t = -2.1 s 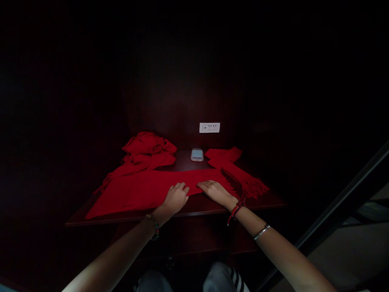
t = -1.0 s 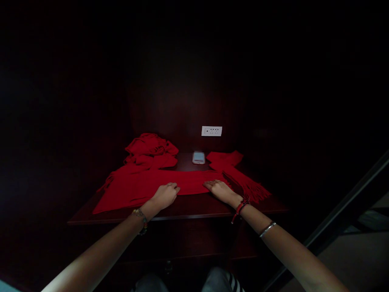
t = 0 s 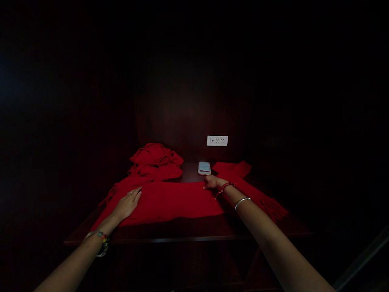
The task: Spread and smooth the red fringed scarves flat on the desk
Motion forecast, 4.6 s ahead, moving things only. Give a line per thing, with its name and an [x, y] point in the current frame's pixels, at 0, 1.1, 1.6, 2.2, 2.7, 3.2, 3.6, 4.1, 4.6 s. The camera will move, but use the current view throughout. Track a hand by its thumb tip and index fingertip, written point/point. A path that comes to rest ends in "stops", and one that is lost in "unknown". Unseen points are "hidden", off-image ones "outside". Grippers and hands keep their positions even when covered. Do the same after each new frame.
red fringed scarf: [179, 200] [183, 205] [185, 205] [183, 199] [185, 203] [188, 201] [190, 202] [191, 201] [185, 200]
left hand: [140, 194]/[142, 188] [143, 195]/[143, 189] [141, 196]/[142, 191] [126, 188]/[126, 188] [146, 189]/[148, 182] [201, 190]/[199, 183] [216, 183]/[216, 183] [216, 177]/[214, 179] [225, 185]/[222, 175]

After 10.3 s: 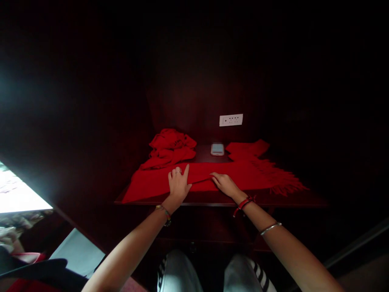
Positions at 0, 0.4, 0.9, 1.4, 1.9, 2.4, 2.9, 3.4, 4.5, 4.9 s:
left hand: [190, 182]/[188, 165] [186, 185]/[182, 167] [185, 179]/[184, 160] [187, 180]/[171, 160] [179, 178]/[185, 159] [138, 180]/[121, 162] [145, 184]/[137, 167] [195, 189]/[199, 181] [177, 184]/[177, 184] [204, 165]/[204, 163]
right hand: [212, 178]/[209, 175] [214, 177]/[211, 174] [215, 175]/[212, 174] [215, 175]/[211, 174] [215, 175]/[212, 174] [216, 175]/[213, 173] [214, 182]/[211, 180] [219, 188]/[212, 184] [221, 189]/[217, 187] [226, 189]/[225, 190]

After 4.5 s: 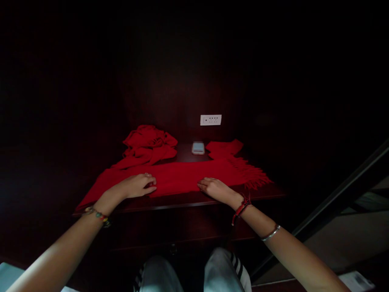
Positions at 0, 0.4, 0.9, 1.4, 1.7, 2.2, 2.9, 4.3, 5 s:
left hand: [155, 188]/[155, 187] [185, 165]/[185, 163] [179, 184]/[183, 172] [164, 176]/[166, 177] [171, 191]/[175, 189] [170, 187]/[175, 184] [138, 201]/[128, 202] [192, 173]/[190, 166] [193, 175]/[187, 166]
right hand: [202, 189]/[198, 187] [207, 189]/[205, 189] [205, 188]/[204, 188] [186, 188]/[186, 186] [187, 182]/[186, 181] [187, 184]/[186, 183] [189, 188]/[187, 188] [199, 176]/[199, 168] [198, 171]/[197, 163]

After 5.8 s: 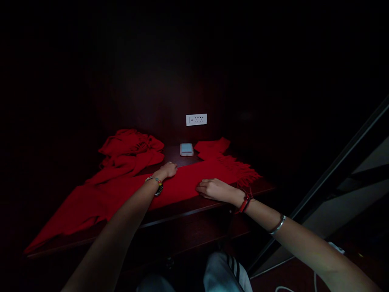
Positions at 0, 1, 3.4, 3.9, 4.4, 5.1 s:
red fringed scarf: [167, 187] [171, 174] [178, 178] [180, 177] [173, 181] [172, 188]
left hand: [178, 170]/[178, 167] [187, 148]/[190, 145] [153, 173]/[142, 163] [135, 166]/[134, 145] [128, 186]/[126, 175] [104, 198]/[97, 184]
right hand: [201, 193]/[198, 192] [210, 170]/[206, 168] [211, 172]/[210, 166] unknown

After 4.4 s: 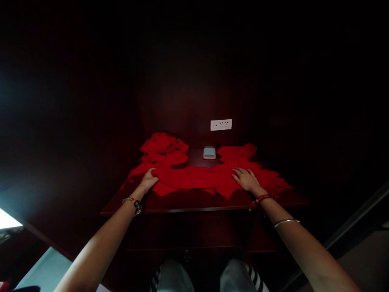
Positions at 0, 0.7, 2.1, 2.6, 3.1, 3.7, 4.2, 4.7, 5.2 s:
red fringed scarf: [196, 178] [194, 184] [193, 185] [188, 187] [189, 185] [195, 183] stops
left hand: [160, 177]/[159, 169] [144, 183]/[140, 173] [128, 196]/[131, 182] [137, 178]/[136, 175] [149, 182]/[142, 173] [171, 195]/[175, 185] [166, 169]/[170, 170] [161, 189]/[163, 190] [195, 168]/[195, 165]
right hand: [234, 175]/[233, 169] [234, 175]/[233, 170] [240, 177]/[238, 171] [211, 180]/[209, 173] [211, 181]/[208, 176] [226, 191]/[220, 184] [221, 185]/[217, 181] [227, 188]/[221, 186] [224, 191]/[220, 190]

